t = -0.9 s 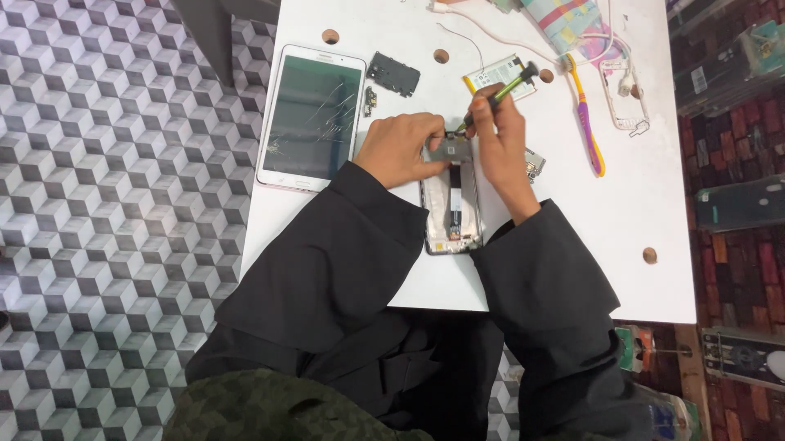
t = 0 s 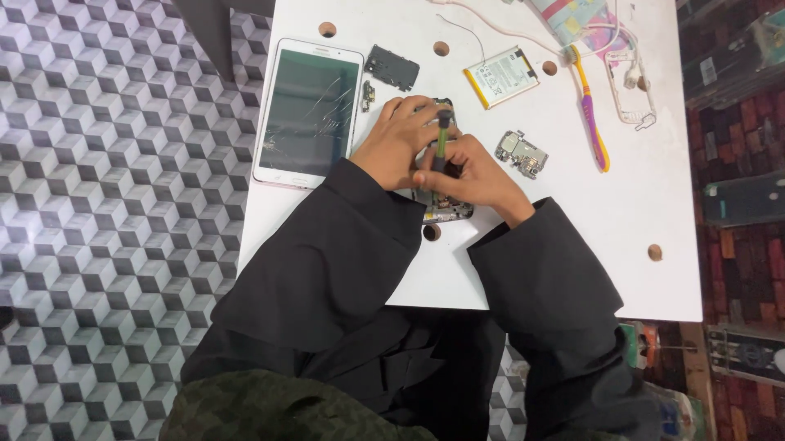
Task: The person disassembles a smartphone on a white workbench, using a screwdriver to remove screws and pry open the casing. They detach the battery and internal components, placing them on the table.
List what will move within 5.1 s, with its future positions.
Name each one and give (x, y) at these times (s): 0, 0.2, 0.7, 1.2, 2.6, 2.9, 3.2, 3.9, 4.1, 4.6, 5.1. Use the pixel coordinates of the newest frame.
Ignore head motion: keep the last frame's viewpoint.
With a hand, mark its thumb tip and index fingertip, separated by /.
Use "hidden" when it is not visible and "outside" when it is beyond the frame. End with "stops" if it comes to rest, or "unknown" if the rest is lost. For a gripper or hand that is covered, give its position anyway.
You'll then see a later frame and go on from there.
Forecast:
green and black screwdriver: (440, 149) (450, 148) (456, 154) (455, 152) (443, 189) (431, 171) (428, 175) (444, 165) (447, 162) (451, 165) (455, 182)
opened smartphone frame: (446, 162) (438, 157) (434, 149) stops
left hand: (434, 168)/(453, 133) (428, 165)/(449, 133) (445, 150)/(449, 129) (446, 149)/(452, 128) (432, 165)/(451, 126) (424, 167)/(451, 130) (411, 181)/(450, 135) (425, 193)/(452, 143) (421, 189)/(450, 148) (428, 189)/(458, 139) (429, 191)/(456, 140)
right hand: (421, 180)/(430, 183) (425, 170)/(430, 179) (427, 167)/(425, 170) (428, 167)/(428, 173) (419, 215)/(427, 132) (431, 194)/(424, 142) (433, 197)/(428, 151) (436, 177)/(462, 144) (447, 172)/(466, 140) (450, 175)/(469, 143) (454, 191)/(477, 170)

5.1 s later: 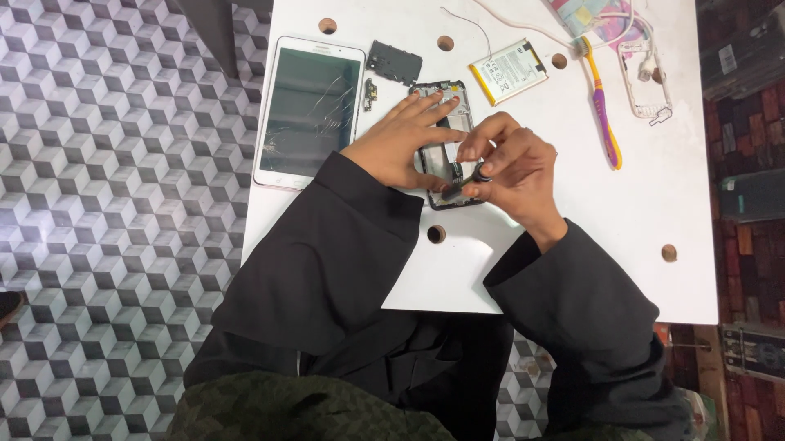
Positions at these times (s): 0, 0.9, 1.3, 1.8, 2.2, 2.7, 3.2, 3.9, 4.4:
green and black screwdriver: (466, 183) (469, 187) (451, 183) (453, 175) (484, 141) (479, 141) (477, 143) (478, 147) (470, 151)
left hand: (439, 191)/(467, 138) (438, 191)/(470, 136) (431, 180)/(470, 136) (437, 176)/(466, 131) (451, 168)/(459, 120) stops
right hand: (465, 192)/(489, 170) (460, 203)/(487, 187) (463, 184)/(462, 176) (445, 198)/(463, 163) (478, 152)/(507, 120) (474, 154)/(503, 121) (472, 154)/(499, 124) (473, 152)/(502, 131) (467, 162)/(487, 132)

